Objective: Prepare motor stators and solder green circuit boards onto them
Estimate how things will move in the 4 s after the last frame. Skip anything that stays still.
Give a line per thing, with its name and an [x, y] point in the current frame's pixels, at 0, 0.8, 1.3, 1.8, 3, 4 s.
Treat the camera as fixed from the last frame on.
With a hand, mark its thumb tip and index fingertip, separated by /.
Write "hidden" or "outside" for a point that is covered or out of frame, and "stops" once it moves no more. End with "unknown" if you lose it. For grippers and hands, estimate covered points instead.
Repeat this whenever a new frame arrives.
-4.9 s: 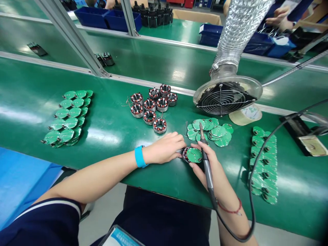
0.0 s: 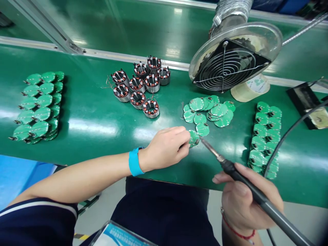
soldering iron: [249, 187] [217, 149] [215, 151] [204, 153] [211, 154] [212, 157]
copper-wound motor stator: [192, 142] [184, 142] [184, 140] [184, 139] [186, 145] [184, 147]
round green circuit board: [193, 138] [190, 136] [190, 141] [187, 138] [188, 141] [184, 145]
left hand: [186, 143]/[183, 148] [188, 133]/[188, 134] [190, 148]/[191, 129] [190, 151]/[191, 134] [191, 150]/[194, 140] [187, 160]/[195, 143]
right hand: [232, 176]/[240, 161] [196, 143]/[201, 122] [191, 148]/[195, 122] [193, 146]/[189, 125] [197, 147]/[203, 129] [195, 149]/[204, 132]

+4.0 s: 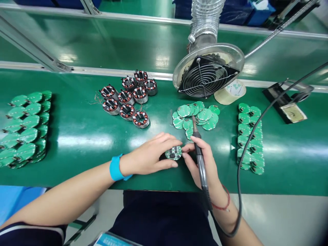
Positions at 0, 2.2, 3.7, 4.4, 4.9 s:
soldering iron: [200, 161] hidden [195, 154] [186, 152] [185, 150]
copper-wound motor stator: [173, 154] [123, 54] [53, 55] stops
round green circuit board: [174, 152] [119, 44] [40, 45] stops
copper-wound motor stator: [141, 120] [141, 120] [171, 144] stops
round green circuit board: [190, 134] [190, 134] [181, 144] [177, 144] [176, 142]
left hand: [178, 166]/[184, 149] [135, 49]/[131, 45] [162, 143]/[162, 152] [164, 148]/[164, 145] [167, 146]/[168, 149]

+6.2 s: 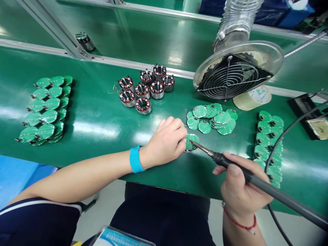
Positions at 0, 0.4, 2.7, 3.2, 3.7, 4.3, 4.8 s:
soldering iron: [243, 173] [246, 172] hidden hidden [234, 185] [204, 155] [199, 161]
left hand: [184, 138]/[181, 143] [184, 138]/[181, 143] [187, 141]/[184, 146] [187, 140]/[184, 146] [188, 141]/[183, 146] [187, 146]/[183, 149] [184, 144]/[185, 151]

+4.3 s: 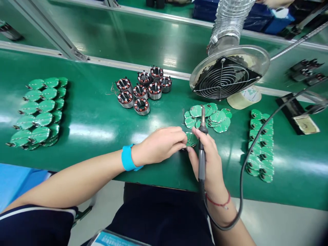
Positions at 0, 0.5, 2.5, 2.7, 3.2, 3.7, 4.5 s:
soldering iron: [202, 152] [198, 156] [233, 182] [228, 164] [218, 152] [214, 145] [202, 148]
copper-wound motor stator: [187, 145] [187, 146] [189, 144] [188, 145] [182, 144] [181, 140] [180, 140]
left hand: [186, 144]/[182, 147] [183, 142]/[184, 149] [182, 146]/[180, 149] [183, 145]/[179, 149] [187, 133]/[185, 134] [183, 146]/[185, 132] [183, 148]/[185, 132]
right hand: [190, 149]/[195, 131] [185, 148]/[188, 129] [217, 172]/[235, 157] [212, 152]/[217, 136] [198, 143]/[203, 125] [187, 138]/[190, 123] [186, 146]/[185, 127]

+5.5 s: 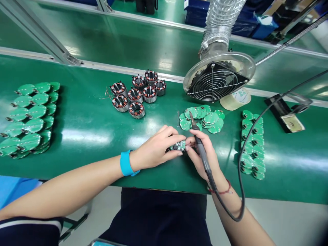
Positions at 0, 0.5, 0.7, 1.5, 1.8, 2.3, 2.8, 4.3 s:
soldering iron: [201, 149] [199, 151] [199, 153] [198, 165] [199, 164] [194, 167] [196, 168] hidden
copper-wound motor stator: [177, 148] [175, 150] [175, 150] [176, 153] [177, 154] [179, 155] [180, 155] [125, 55]
round green circuit board: [178, 145] [176, 148] [176, 148] [177, 151] [179, 151] [181, 153] [181, 153] [123, 49]
bunch of motor stators: [254, 80] [254, 80] [254, 80] [254, 80] [254, 80] [254, 80] [254, 80] [174, 38]
left hand: [182, 153]/[187, 142] [177, 155]/[186, 146] [176, 155]/[185, 145] [180, 145]/[180, 149] [182, 144]/[180, 145] [177, 158]/[186, 150] [176, 158]/[184, 151] [171, 48]/[168, 41]
right hand: [187, 148]/[189, 132] [183, 151]/[189, 135] [183, 151]/[190, 137] [186, 153]/[194, 140] [183, 157]/[192, 140] [177, 162]/[189, 144] [179, 163]/[189, 147] unknown

